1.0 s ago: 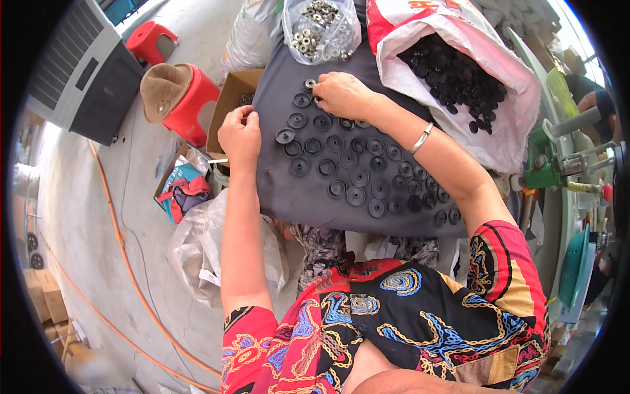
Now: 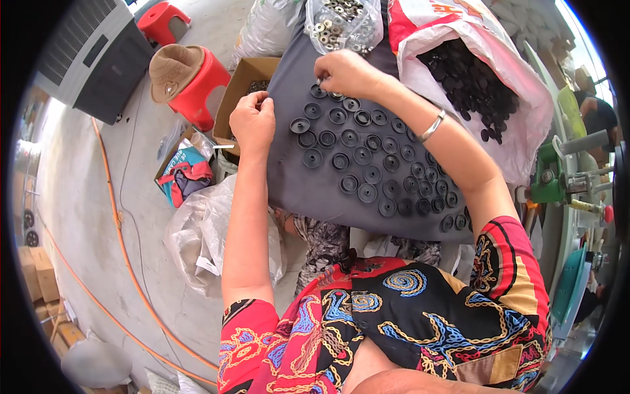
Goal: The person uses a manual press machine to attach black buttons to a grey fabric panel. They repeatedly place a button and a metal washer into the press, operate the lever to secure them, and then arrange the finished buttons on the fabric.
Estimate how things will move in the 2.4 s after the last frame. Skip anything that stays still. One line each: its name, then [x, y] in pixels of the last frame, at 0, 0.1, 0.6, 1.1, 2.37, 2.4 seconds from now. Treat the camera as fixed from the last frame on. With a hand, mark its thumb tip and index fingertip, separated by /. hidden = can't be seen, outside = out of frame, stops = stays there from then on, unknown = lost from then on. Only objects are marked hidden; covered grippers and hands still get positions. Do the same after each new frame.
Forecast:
right hand: [325, 82]/[321, 73] [324, 90]/[321, 82] [318, 92]/[315, 83] [324, 40]/[323, 38] [318, 109]/[315, 104] [318, 109]/[316, 104]

